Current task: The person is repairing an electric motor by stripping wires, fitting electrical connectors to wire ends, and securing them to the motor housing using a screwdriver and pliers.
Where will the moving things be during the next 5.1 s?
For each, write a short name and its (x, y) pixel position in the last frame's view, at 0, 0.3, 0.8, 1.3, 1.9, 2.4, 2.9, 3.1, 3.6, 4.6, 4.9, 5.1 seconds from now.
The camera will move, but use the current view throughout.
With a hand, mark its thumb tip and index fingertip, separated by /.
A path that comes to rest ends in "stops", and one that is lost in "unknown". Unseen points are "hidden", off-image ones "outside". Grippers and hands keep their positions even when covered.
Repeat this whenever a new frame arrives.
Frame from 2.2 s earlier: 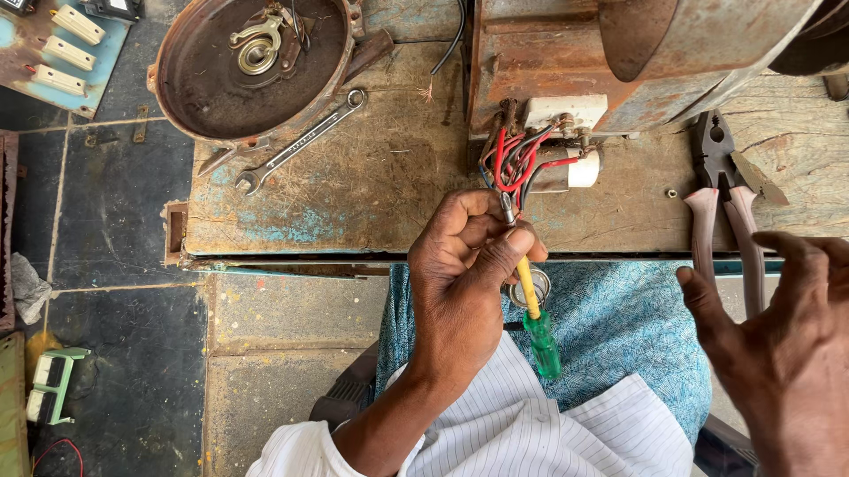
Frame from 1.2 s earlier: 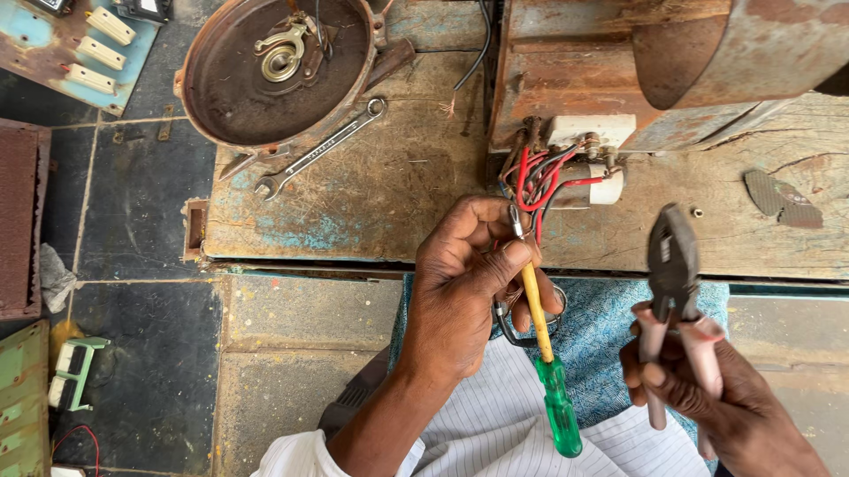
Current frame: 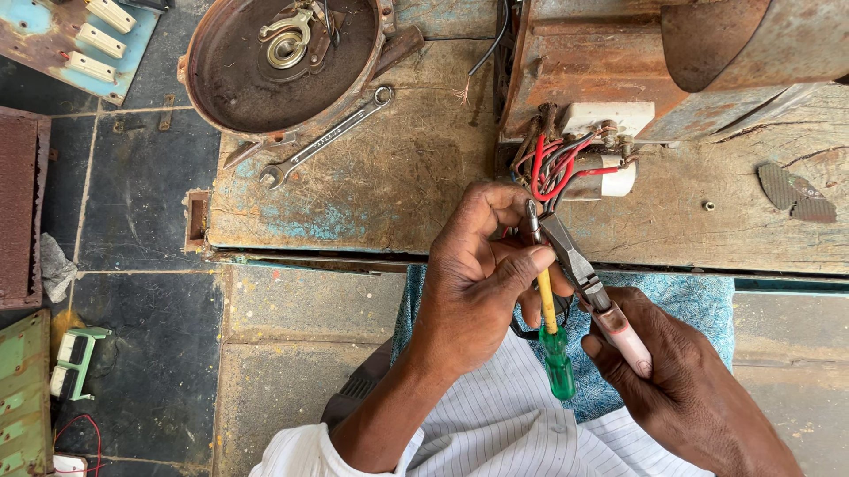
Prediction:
pink-handled pliers: (596, 297) (600, 301) (632, 312) (603, 297) (594, 296) (663, 299) (615, 297) (616, 296) (653, 304) (606, 290) (651, 299) (665, 296)
green and yellow screwdriver: (549, 318) (535, 291) (413, 286) (540, 307) (548, 315) (535, 288) (572, 324) (567, 322) (543, 280) (553, 316) (546, 284) (545, 288)
left hand: (548, 252)/(534, 208) (549, 248)/(546, 201) (521, 255)/(556, 208) (548, 243)/(536, 223) (543, 241)/(530, 210) (546, 238)/(547, 205) (558, 252)/(546, 208) (555, 253)/(540, 208) (553, 244)/(555, 202) (550, 247)/(538, 198) (557, 244)/(556, 203) (557, 239)/(553, 212)
right hand: (588, 350)/(592, 310) (601, 360)/(601, 336) (656, 377)/(628, 346) (618, 384)/(595, 332) (605, 373)/(589, 313) (674, 380)/(637, 319) (639, 378)/(611, 339) (627, 365)/(603, 317) (664, 380)/(630, 319) (618, 359)/(600, 322) (653, 375)/(624, 323) (674, 363)/(639, 310)

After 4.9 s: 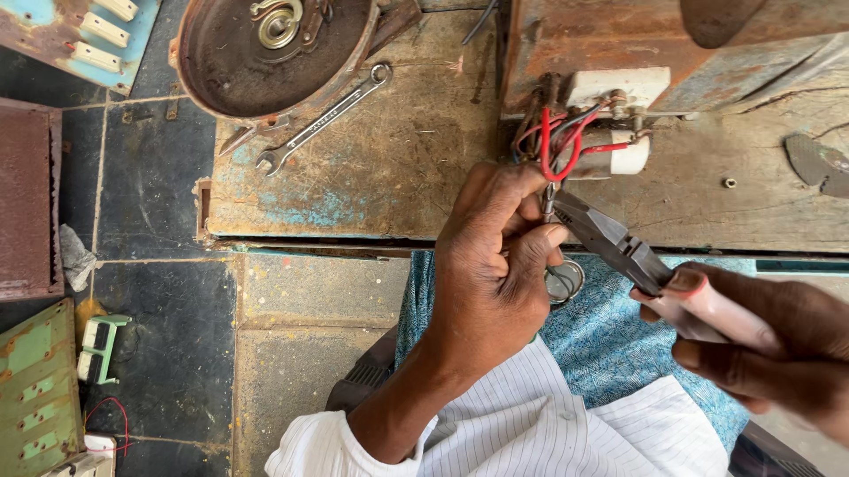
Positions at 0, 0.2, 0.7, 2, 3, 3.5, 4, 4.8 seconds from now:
pink-handled pliers: (663, 285) (679, 281) (808, 252) (812, 180) stops
green and yellow screwdriver: (547, 272) (550, 276) (591, 283) (643, 294) (664, 202) (706, 202) (678, 228) (708, 191)
left hand: (558, 229)/(556, 185) (558, 223)/(552, 195) (563, 227)/(552, 217) (552, 221)/(563, 209) (557, 214)/(598, 167) (562, 209)/(599, 160) (570, 203)/(596, 159) (569, 202)/(594, 169)
right hand: (667, 362)/(636, 308) (689, 350)/(652, 294) (775, 331)/(816, 286) (656, 314)/(621, 322) (635, 204)/(608, 192) (613, 213)/(634, 187) (587, 214)/(620, 184) (633, 200)/(624, 188)

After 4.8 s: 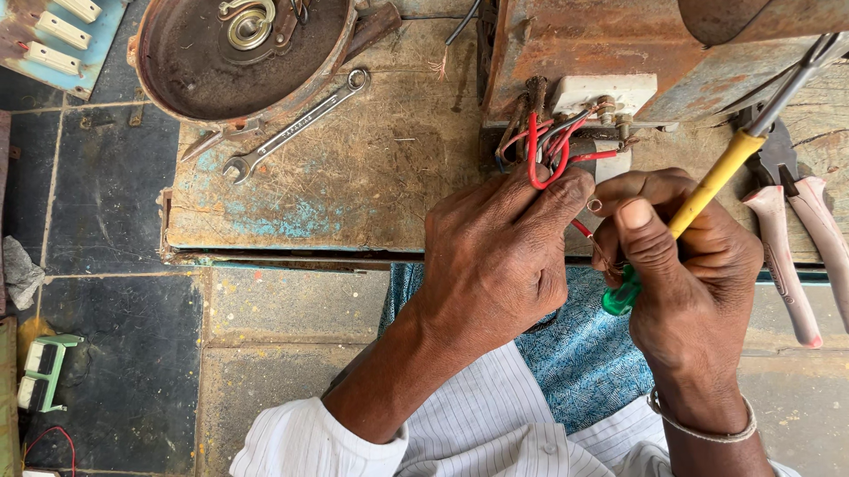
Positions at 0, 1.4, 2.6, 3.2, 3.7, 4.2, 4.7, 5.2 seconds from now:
green and yellow screwdriver: (696, 201) (654, 230) (656, 211) stops
left hand: (556, 216)/(580, 182) (545, 263)/(579, 210) (560, 251)/(590, 213) (564, 242)/(585, 223) stops
right hand: (619, 213)/(609, 202) (676, 252)/(670, 225) (584, 251)/(609, 232) (672, 250)/(620, 264) (588, 255)/(598, 264) (635, 258)/(640, 240) (597, 256)/(587, 258) (576, 256)/(618, 239)

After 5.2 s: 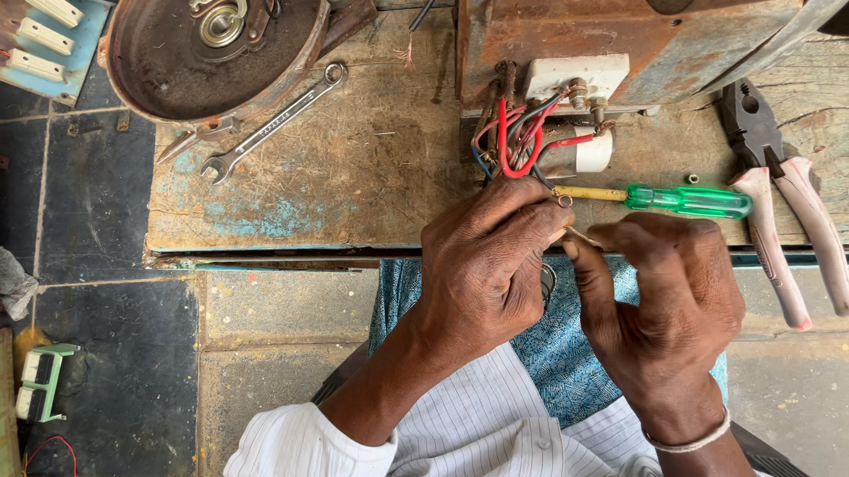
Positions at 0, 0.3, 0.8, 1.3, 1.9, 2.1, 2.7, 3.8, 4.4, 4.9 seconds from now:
pink-handled pliers: (771, 171) (771, 171) (771, 171) (771, 171) (771, 171) (771, 171) (771, 171) (771, 171) (768, 170) (818, 278)
left hand: (551, 229)/(568, 211) (551, 230)/(567, 213) (549, 231)/(567, 218) (544, 230)/(565, 217) (544, 227)/(567, 210) (542, 228)/(563, 211) (539, 227)/(561, 210) (540, 229)/(561, 213) (536, 240)/(570, 205) (535, 242)/(572, 203)
right hand: (563, 246)/(606, 227) (565, 249)/(581, 252) (564, 259)/(623, 230) (622, 236)/(590, 268) (574, 236)/(603, 234) (615, 234)/(601, 263) (578, 248)/(614, 229) (636, 239)/(598, 281) (731, 224)/(809, 187) (828, 267)/(777, 262)

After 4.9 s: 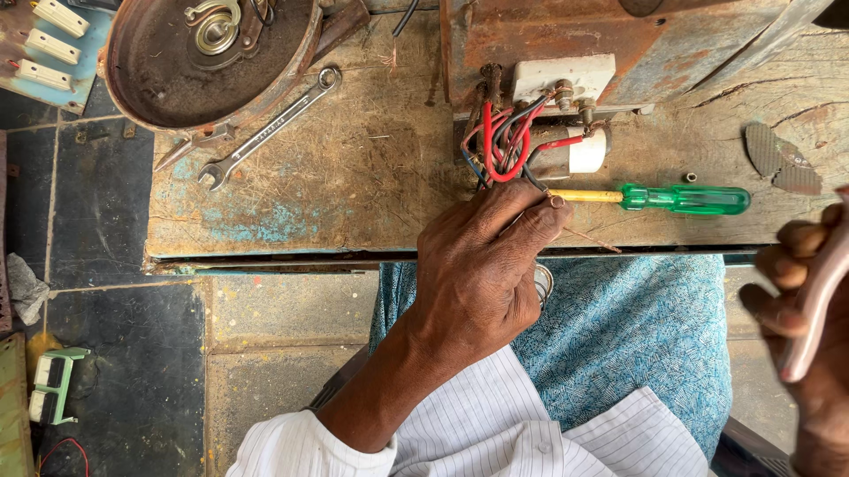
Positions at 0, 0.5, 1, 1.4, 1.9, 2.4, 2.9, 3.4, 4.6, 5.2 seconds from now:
pink-handled pliers: (823, 278) (706, 287) (661, 304) (655, 311) (695, 329) (649, 304) (633, 328) (638, 303) (630, 301) (623, 353)
left hand: (529, 245)/(564, 206) (531, 256)/(564, 216) (524, 248)/(560, 216) (526, 248)/(562, 216) (525, 242)/(560, 220) (526, 246)/(559, 221) (522, 253)/(555, 223) (519, 251)/(559, 221) (525, 246)/(559, 218) (529, 238)/(563, 225)
right hand: (836, 266)/(783, 260) (666, 344)/(664, 288) (671, 343)/(691, 266) (692, 342)/(715, 295) (668, 403)/(658, 327) (654, 347)/(682, 270) (632, 390)/(616, 353) (645, 347)/(664, 270) (637, 353)/(660, 269) (643, 418)/(595, 373)

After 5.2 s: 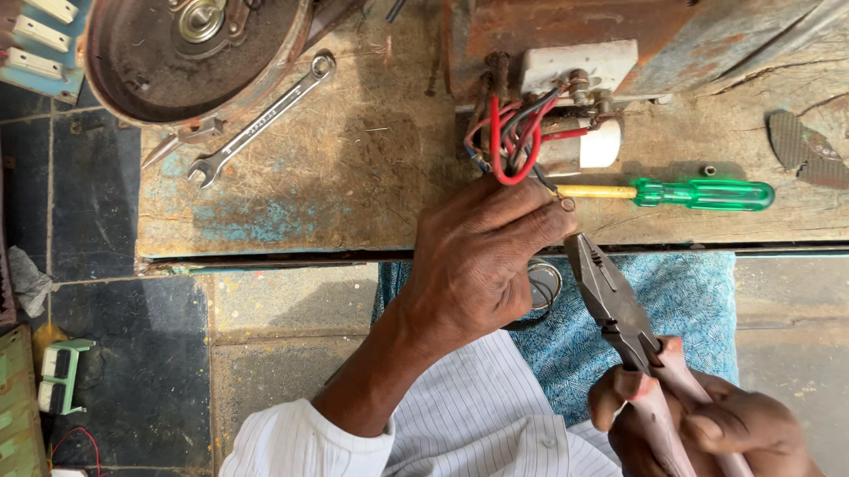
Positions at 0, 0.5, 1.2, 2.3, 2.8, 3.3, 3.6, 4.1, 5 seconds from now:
pink-handled pliers: (637, 347) (674, 311) (636, 343) (643, 332) (659, 323) (643, 305) (626, 358) (649, 307) (635, 343)
right hand: (657, 412)/(606, 364) (671, 360)/(695, 280) (640, 391)/(649, 327) (662, 370)/(679, 314) (640, 387)/(641, 312) (651, 363)/(681, 282) (645, 448)/(595, 377) (644, 359)/(673, 278) (650, 406)/(616, 379)

